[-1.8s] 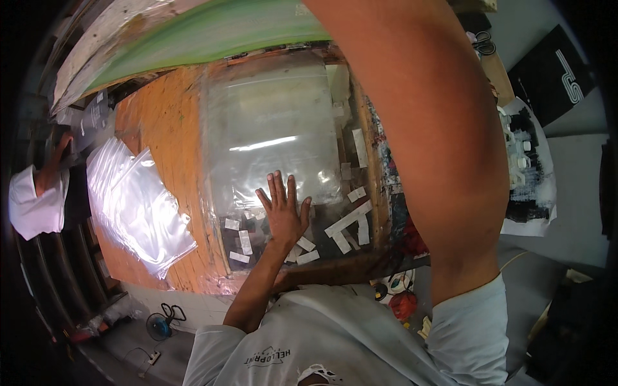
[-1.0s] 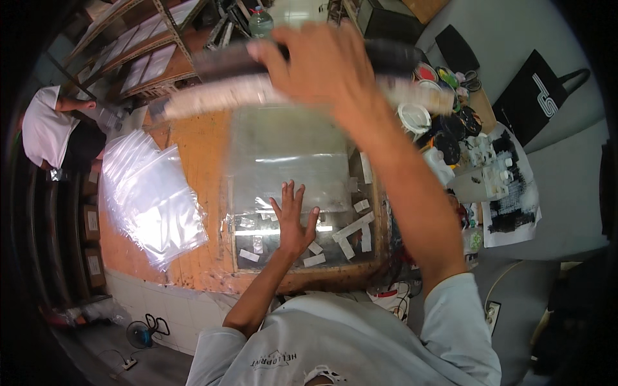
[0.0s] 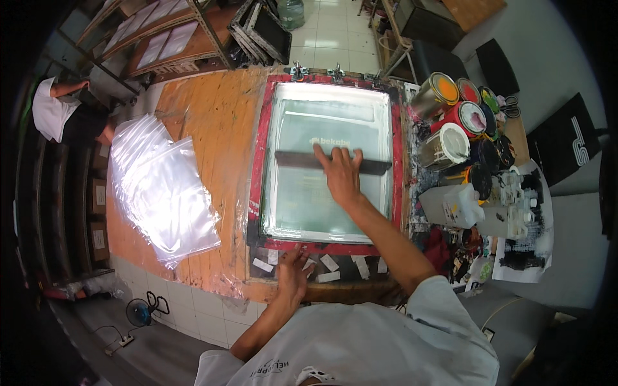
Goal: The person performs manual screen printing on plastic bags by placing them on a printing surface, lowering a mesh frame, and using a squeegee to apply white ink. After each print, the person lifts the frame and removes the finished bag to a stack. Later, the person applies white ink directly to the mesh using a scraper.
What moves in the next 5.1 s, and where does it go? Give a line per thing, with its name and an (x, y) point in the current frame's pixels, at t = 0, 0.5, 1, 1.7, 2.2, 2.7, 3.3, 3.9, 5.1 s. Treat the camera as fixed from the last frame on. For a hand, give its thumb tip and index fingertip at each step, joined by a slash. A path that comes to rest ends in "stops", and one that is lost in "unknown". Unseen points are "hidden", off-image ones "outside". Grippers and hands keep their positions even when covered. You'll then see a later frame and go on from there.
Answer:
red-edged mesh printing frame: (328, 166) (328, 164) (331, 152) (287, 51) (324, 79) (338, 81) (322, 77) (322, 95) (347, 84)
dark squeegee: (333, 163) (337, 149) (352, 197) outside (368, 29) (398, 30) (417, 57) (430, 96) hidden
stack of clear plastic bags: (162, 191) (162, 191) (162, 191) (162, 191) (162, 191) (177, 195) (169, 186) (176, 195) (179, 207)
clear plastic zip bag: hidden hidden hidden (331, 164) (169, 153) (158, 149) (158, 149) hidden hidden
clear plastic zip bag: hidden hidden hidden hidden hidden hidden hidden (210, 219) (317, 170)
left hand: (294, 247)/(299, 243) (296, 249)/(294, 253) (284, 230)/(283, 212) (280, 130)/(280, 126) (142, 207)/(133, 211) (139, 195)/(128, 201) (124, 181)/(116, 191) (143, 192)/(129, 199) (349, 197)/(341, 171)
right hand: (332, 164)/(318, 146) (332, 157)/(321, 129) (323, 206)/(331, 163) outside/(367, 11) (367, 13)/(384, 6) (421, 26)/(422, 22) (434, 58)/(452, 51) (429, 76)/(441, 66) outside/(356, 32)

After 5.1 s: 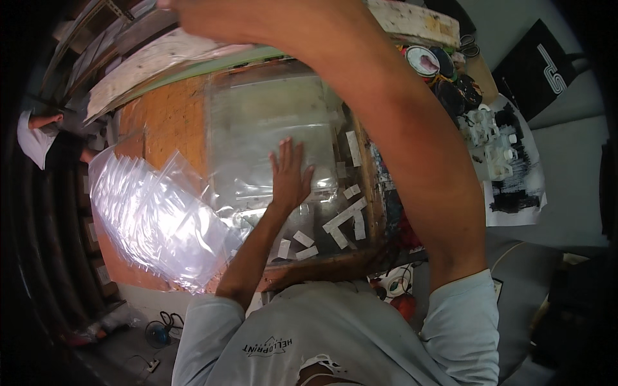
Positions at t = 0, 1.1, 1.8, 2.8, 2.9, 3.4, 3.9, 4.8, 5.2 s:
red-edged mesh printing frame: (232, 56) (259, 112) (280, 137) (283, 141) (284, 141) (281, 142) (253, 131) (174, 57) (208, 58)
dark squeegee: hidden (279, 141) (275, 76) (289, 162) (286, 137) (286, 131) (278, 172) (174, 4) (207, 1)
clear plastic zip bag: (275, 150) (275, 193) hidden hidden hidden hidden hidden (239, 149) (140, 167)
left hand: (312, 169)/(298, 145) (283, 222)/(268, 195) (268, 238)/(271, 234) (270, 228)/(276, 222) (271, 230)/(274, 227) (273, 232)/(269, 234) (244, 222)/(239, 203) (170, 151)/(168, 149) (215, 205)/(195, 198)
right hand: outside/(230, 7) (234, 144)/(240, 108) (275, 79)/(260, 69) (288, 163)/(267, 146) (284, 138)/(265, 121) (285, 138)/(266, 115) (262, 189)/(253, 148) outside outside

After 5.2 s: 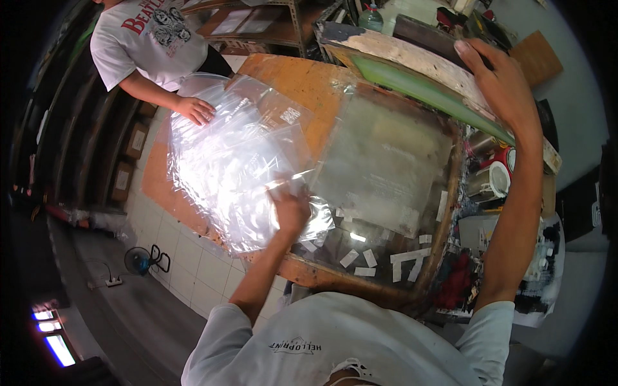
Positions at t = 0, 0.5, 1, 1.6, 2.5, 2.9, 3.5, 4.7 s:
red-edged mesh printing frame: (425, 82) (453, 97) (460, 99) (449, 102) (415, 167) (392, 168) (391, 172) (431, 81)
dark squeegee: (449, 46) hidden hidden hidden (407, 208) (381, 223) (406, 134) hidden
clear plastic zip bag: (275, 198) (424, 173) (426, 175) (426, 180) hidden hidden hidden (426, 163)
left hand: (304, 189)/(290, 172) (409, 211)/(414, 189) (384, 225)/(383, 203) (384, 223)/(381, 201) (347, 232)/(352, 219) (339, 228)/(343, 230) (343, 233)/(339, 238) (360, 128)/(359, 124)
right hand: (463, 47)/(470, 46) (464, 50)/(465, 71) (470, 50)/(463, 62) (468, 59)/(459, 64) (392, 207)/(398, 179) (378, 223)/(374, 199) (401, 138)/(398, 113) (447, 55)/(457, 57)

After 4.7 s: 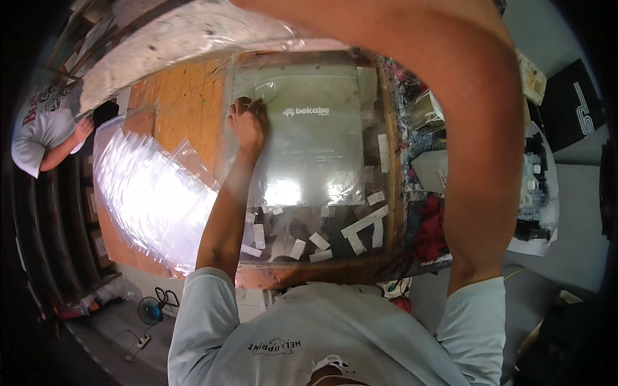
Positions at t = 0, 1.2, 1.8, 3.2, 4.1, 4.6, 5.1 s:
red-edged mesh printing frame: (232, 34) (233, 33) (304, 20) (309, 132) (309, 134) (310, 133) (304, 137)
dark squeegee: hidden hidden hidden (316, 69) (316, 200) (310, 106) (315, 165)
clear plastic zip bag: (307, 140) (100, 192) (100, 192) (100, 192) (100, 192) hidden hidden
clear plastic zip bag: hidden (280, 145) (307, 136) hidden hidden hidden hidden
left hand: (257, 103)/(254, 99) (319, 163)/(304, 138) (324, 194)/(314, 171) (282, 230)/(287, 231) (285, 223)/(290, 213) (288, 228)/(289, 224) (286, 230)/(284, 232)
right hand: outside outside outside (317, 74)/(297, 57) (316, 199)/(293, 179) (306, 107)/(289, 88) (313, 168)/(290, 140)

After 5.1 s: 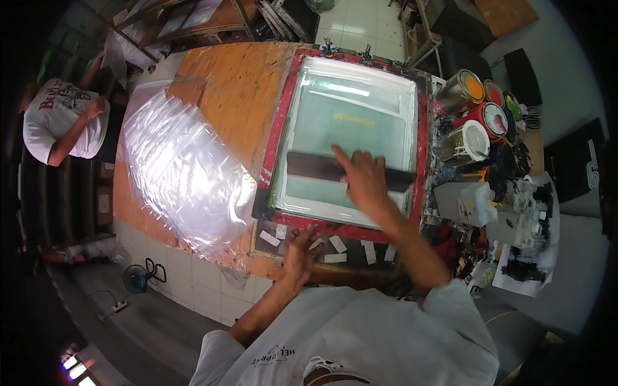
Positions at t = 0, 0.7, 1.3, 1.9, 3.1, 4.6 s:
red-edged mesh printing frame: (346, 145) (344, 85) (343, 17) (352, 39) (386, 58) (350, 143)
dark squeegee: (351, 172) (357, 34) outside outside hidden (354, 131)
clear plastic zip bag: hidden (341, 155) (323, 134) (177, 130) hidden hidden
clear plastic zip bag: hidden hidden hidden (237, 188) (353, 149) hidden
left hand: (309, 226)/(305, 228) (309, 95)/(310, 91) (264, 106)/(263, 105) (288, 184)/(277, 166) (353, 204)/(349, 181) (304, 221)/(307, 222)
right hand: (348, 175)/(335, 144) (360, 39)/(391, 21) outside outside outside/(409, 18) (352, 133)/(340, 109)

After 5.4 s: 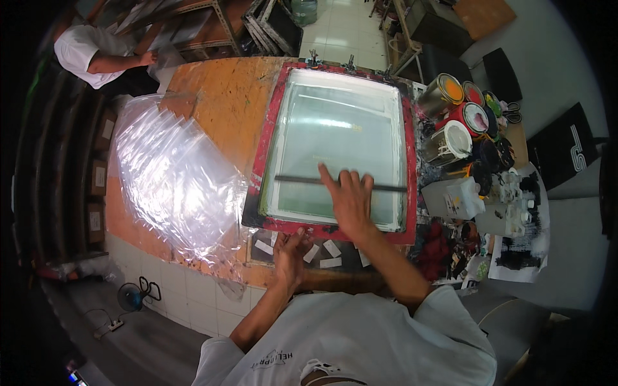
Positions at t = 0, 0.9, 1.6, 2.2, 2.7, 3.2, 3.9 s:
red-edged mesh printing frame: (336, 150) (348, 57) (340, 53) (333, 52) (376, 57) (376, 65) (350, 149)
dark squeegee: (341, 183) hidden outside outside hidden hidden (350, 196)
clear plastic zip bag: hidden (338, 159) (182, 143) (176, 124) stops
clear plastic zip bag: hidden hidden hidden (271, 167) (327, 154) (331, 155) hidden
left hand: (301, 230)/(296, 231) (309, 110)/(307, 106) (147, 171)/(134, 172) (319, 204)/(308, 179) (362, 202)/(361, 176) (344, 211)/(336, 187) (293, 233)/(299, 213)
right hand: (341, 188)/(322, 163) (364, 11)/(388, 20) outside outside outside/(388, 27) outside/(378, 24) (331, 195)/(332, 165)

